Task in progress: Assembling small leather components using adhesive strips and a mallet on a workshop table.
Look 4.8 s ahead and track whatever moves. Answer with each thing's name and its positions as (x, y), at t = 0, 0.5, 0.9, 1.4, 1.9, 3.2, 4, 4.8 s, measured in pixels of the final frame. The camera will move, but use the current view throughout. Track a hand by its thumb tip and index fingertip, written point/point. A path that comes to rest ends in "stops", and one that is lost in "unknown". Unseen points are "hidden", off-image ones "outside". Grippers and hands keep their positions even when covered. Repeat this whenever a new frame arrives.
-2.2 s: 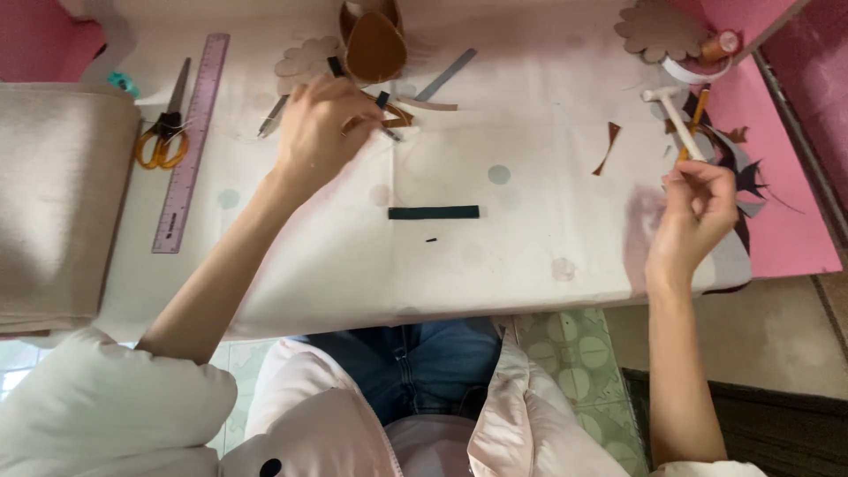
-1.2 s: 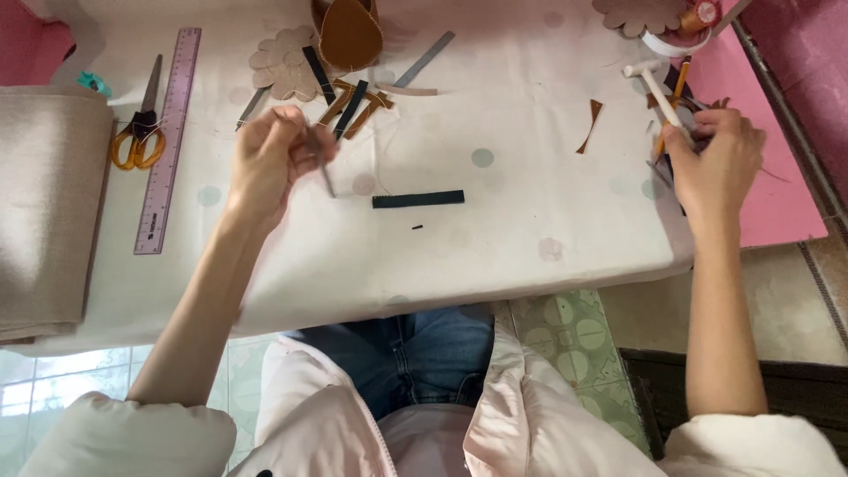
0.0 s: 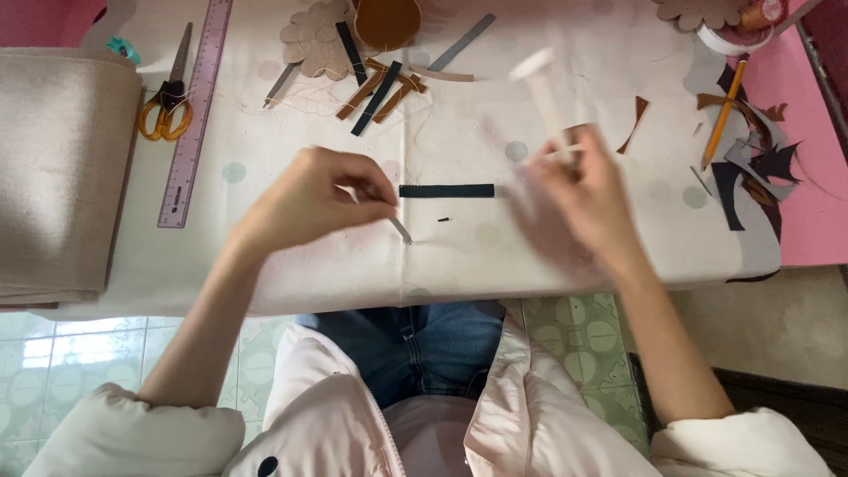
small white mallet: (546, 103) (451, 144) (447, 148) (445, 150) (450, 138) (706, 38) (504, 123) (609, 59)
metal hole punch tool: (392, 220) (397, 146) (398, 150) (404, 153) (421, 155) (428, 159) stops
left hand: (391, 216)/(394, 205) (410, 159)/(417, 157) (413, 163)/(418, 165) (417, 163)/(420, 166) (431, 166)/(424, 175) (422, 169)/(427, 179) stops
right hand: (531, 169)/(546, 155) (449, 188)/(453, 179) (450, 190)/(460, 184) (450, 189)/(459, 183) (485, 159)/(466, 181) (648, 178)/(645, 164) (558, 169)/(574, 172) (606, 176)/(585, 185)

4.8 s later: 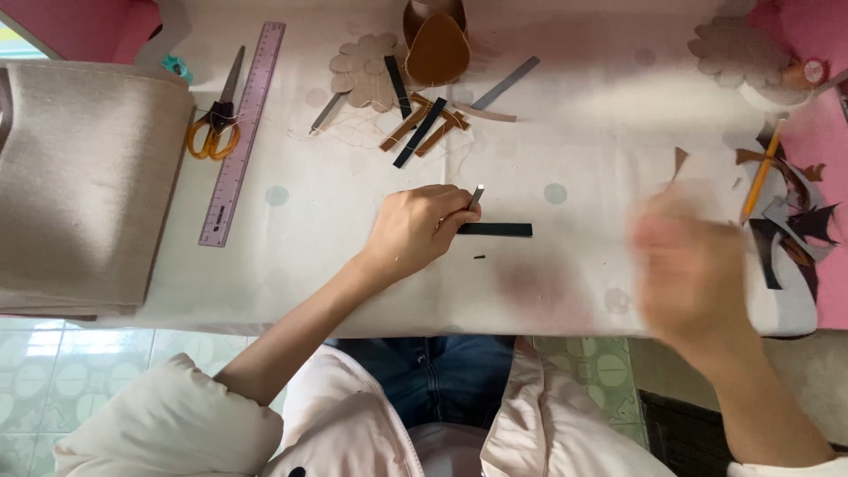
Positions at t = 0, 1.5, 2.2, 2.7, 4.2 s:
small white mallet: (669, 126) (678, 144) (548, 198) (582, 174) (561, 151)
metal hole punch tool: (474, 201) (474, 205) (473, 205) (474, 207) (430, 170)
dark green leather strip: (488, 229) (488, 229) (488, 229) (488, 229) (480, 187)
left hand: (467, 207)/(469, 220) (463, 209)/(465, 222) (465, 210)/(466, 221) (466, 213)/(461, 226) (447, 179)/(452, 186)
right hand: (658, 236)/(635, 243) (655, 266)/(637, 263) (599, 252)/(607, 251) (636, 266)/(615, 228) (521, 233)/(545, 239)

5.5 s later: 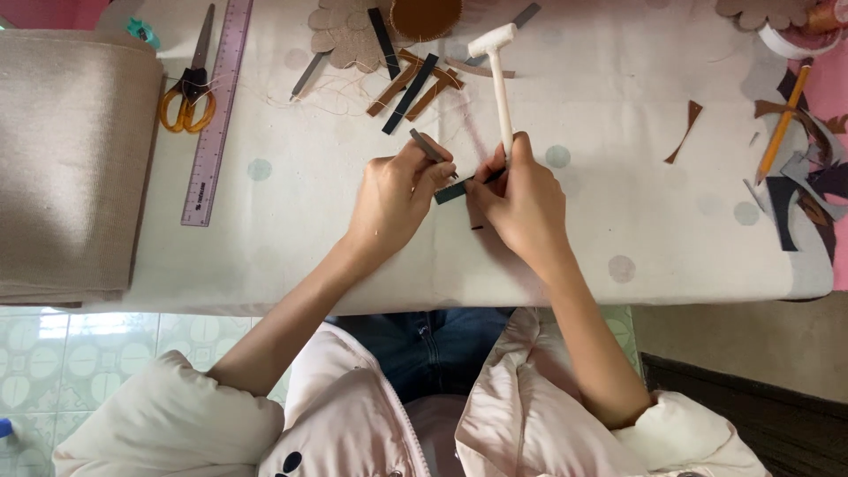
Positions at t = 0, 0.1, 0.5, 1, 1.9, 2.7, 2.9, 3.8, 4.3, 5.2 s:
small white mallet: (501, 95) (503, 99) (500, 100) (498, 100) (498, 103) (536, 114) (547, 117) (682, 25) (561, 111) (840, 92)
metal hole punch tool: (432, 152) (432, 152) (441, 152) (443, 152) (461, 158) (468, 153) (469, 155) stops
dark green leather strip: (469, 186) (468, 185) (469, 183) (469, 184) (471, 184) (485, 177) stops
left hand: (447, 165)/(443, 163) (452, 164)/(449, 161) (457, 165)/(455, 162) (458, 166)/(454, 164) (470, 171)/(457, 172) (466, 166)/(463, 172) (467, 169)/(463, 173) (465, 170)/(459, 176) stops
right hand: (469, 189)/(495, 170) (473, 192)/(494, 172) (472, 191)/(496, 174) (476, 193)/(497, 173) (476, 188)/(500, 176) (709, 172)/(703, 182) (625, 191)/(632, 204) (674, 181)/(662, 178) (627, 177)/(640, 191) (677, 179)/(673, 160)

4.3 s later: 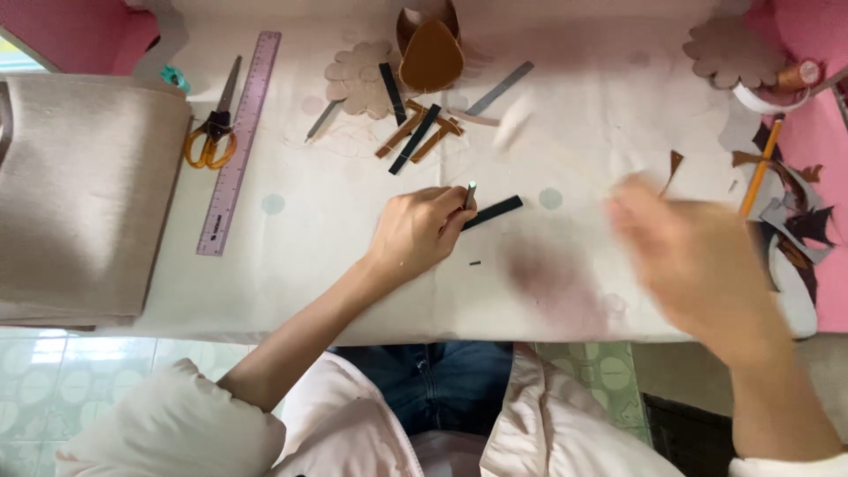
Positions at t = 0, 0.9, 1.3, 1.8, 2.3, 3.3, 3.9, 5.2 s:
small white mallet: (556, 156) (800, 149) (620, 156) (560, 151) (467, 165) (468, 164) (466, 164) hidden
metal hole punch tool: (469, 199) (470, 197) (439, 178) (452, 185) (448, 204) (439, 187) (441, 189) (471, 197)
dark green leather strip: (485, 215) (485, 215) (476, 212) (484, 217) (461, 229) (462, 228) (461, 228) (478, 224)
left hand: (469, 207)/(465, 211) (467, 209)/(463, 216) (454, 195)/(453, 198) (465, 204)/(462, 197) (453, 219)/(448, 220) (457, 200)/(459, 200) (456, 203)/(458, 204) (467, 211)/(461, 219)
right hand: (618, 217)/(631, 230) (663, 221)/(659, 203) (650, 222)/(668, 249) (535, 229)/(563, 241) (463, 232)/(489, 235) (474, 230)/(490, 234) (476, 233)/(488, 233) (657, 227)/(651, 252)

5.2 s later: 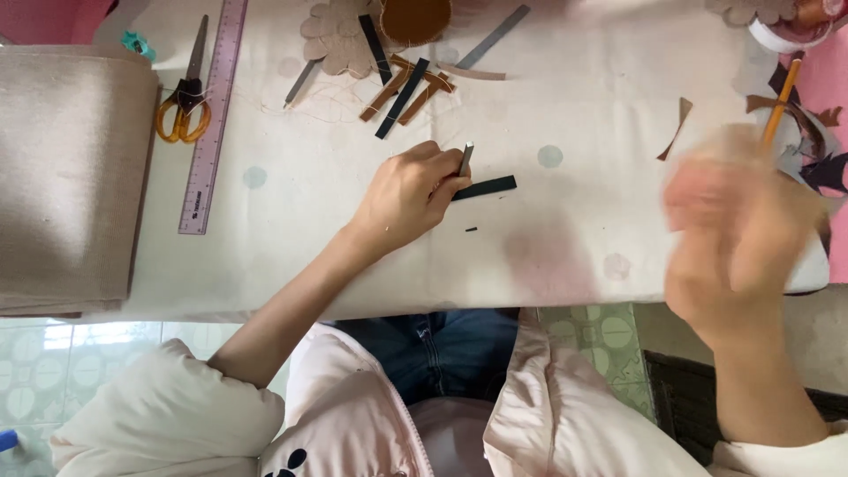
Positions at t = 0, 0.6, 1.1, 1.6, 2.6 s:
small white mallet: hidden (845, 157) (677, 24) (745, 32) (846, 43)
right hand: (668, 182)/(660, 210) (721, 185)/(698, 200) (686, 178)/(680, 178) (637, 188)/(655, 203) (834, 132)/(814, 162)

